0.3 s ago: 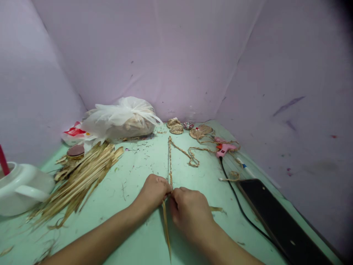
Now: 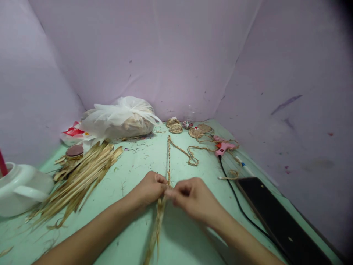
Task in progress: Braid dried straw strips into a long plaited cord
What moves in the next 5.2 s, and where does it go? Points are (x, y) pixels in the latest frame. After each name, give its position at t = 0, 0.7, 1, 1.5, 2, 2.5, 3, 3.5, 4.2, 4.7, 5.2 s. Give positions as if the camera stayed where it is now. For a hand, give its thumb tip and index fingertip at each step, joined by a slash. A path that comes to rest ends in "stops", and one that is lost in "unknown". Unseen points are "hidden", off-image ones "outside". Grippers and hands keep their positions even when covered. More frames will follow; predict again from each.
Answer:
left hand: (168, 192)/(165, 194) (166, 193)/(164, 195) (166, 192)/(162, 194) (165, 191)/(162, 194) (166, 191)/(162, 194) (163, 192)/(159, 199) (166, 187)/(167, 190) (167, 190)/(164, 194) (169, 193)/(169, 196) (170, 193)/(165, 194) (164, 196)/(162, 202)
right hand: (169, 193)/(174, 203) (170, 194)/(170, 198) (177, 191)/(169, 195) (177, 184)/(171, 180) (168, 188)/(168, 192) (168, 187)/(170, 190) (168, 185)/(172, 188) (174, 189)/(172, 191) (172, 202)/(168, 203) (173, 187)/(172, 191) (172, 190)/(174, 191)

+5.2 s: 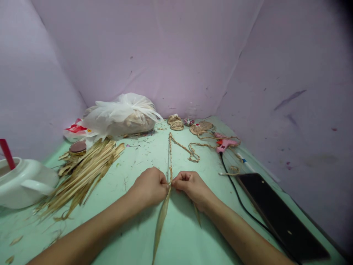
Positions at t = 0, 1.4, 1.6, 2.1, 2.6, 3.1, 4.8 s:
left hand: (166, 190)/(164, 196) (170, 190)/(169, 194) (170, 191)/(171, 194) (170, 189)/(168, 195) (167, 189)/(166, 196) (176, 205)/(175, 208) (171, 191)/(167, 195)
right hand: (174, 184)/(175, 186) (178, 195)/(176, 199) (176, 204)/(171, 202) (177, 179)/(175, 182) (172, 186)/(176, 189) (169, 185)/(173, 190) (186, 165)/(185, 177)

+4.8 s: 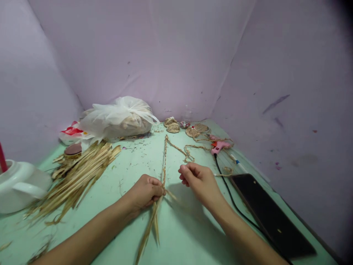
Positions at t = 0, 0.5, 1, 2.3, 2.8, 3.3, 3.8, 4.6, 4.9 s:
left hand: (164, 193)/(161, 197) (164, 191)/(158, 197) (161, 193)/(157, 197) (170, 217)/(168, 220) (161, 186)/(167, 197) (166, 186)/(164, 192) (166, 189)/(160, 193) (162, 197)/(163, 199) (164, 195)/(161, 197)

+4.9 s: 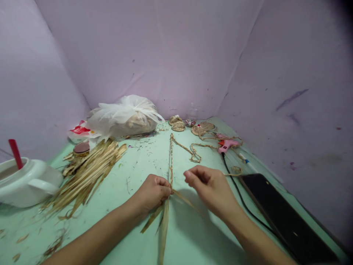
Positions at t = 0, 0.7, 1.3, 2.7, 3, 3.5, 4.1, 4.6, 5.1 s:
left hand: (172, 193)/(170, 195) (166, 198)/(166, 205) (170, 184)/(171, 183) (176, 197)/(172, 202) (174, 198)/(169, 202) (170, 196)/(168, 205) (176, 199)/(173, 208) (173, 194)/(171, 203) (171, 200)/(169, 205)
right hand: (183, 175)/(183, 183) (174, 192)/(175, 193) (171, 188)/(173, 190) (178, 182)/(177, 187) (175, 192)/(177, 195) (173, 192)/(176, 194) (172, 193)/(176, 196) (175, 197)/(175, 196) (179, 213)/(175, 214)

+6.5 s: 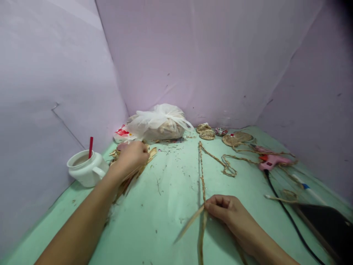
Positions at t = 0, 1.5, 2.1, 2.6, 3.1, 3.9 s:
left hand: (148, 157)/(147, 160) (139, 156)/(134, 160) (134, 154)/(135, 155) (141, 151)/(143, 151) (149, 160)/(147, 162) (204, 206)/(196, 213)

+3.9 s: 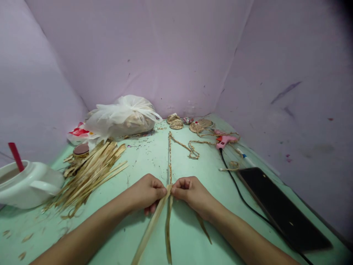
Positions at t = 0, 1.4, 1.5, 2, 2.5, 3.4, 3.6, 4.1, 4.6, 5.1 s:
wide pale dried straw strip: (150, 228) (171, 229) (175, 229) (198, 229) (190, 230) (212, 245) (205, 231) (205, 237) (206, 243) (206, 249)
left hand: (170, 192)/(162, 201) (181, 191)/(175, 191) (180, 192)/(174, 193) (174, 193)/(167, 198) (170, 199)/(165, 201) (176, 199)/(171, 202) (178, 198)/(174, 203) (174, 198)/(170, 204) (172, 196)/(171, 205) (172, 220)/(177, 214)
right hand: (170, 191)/(175, 195) (172, 192)/(173, 192) (172, 192)/(174, 192) (173, 190)/(174, 195) (177, 192)/(176, 198) (175, 205)/(184, 215) (182, 182)/(181, 183) (176, 193)/(174, 201) (175, 192)/(175, 202) (170, 192)/(172, 198)

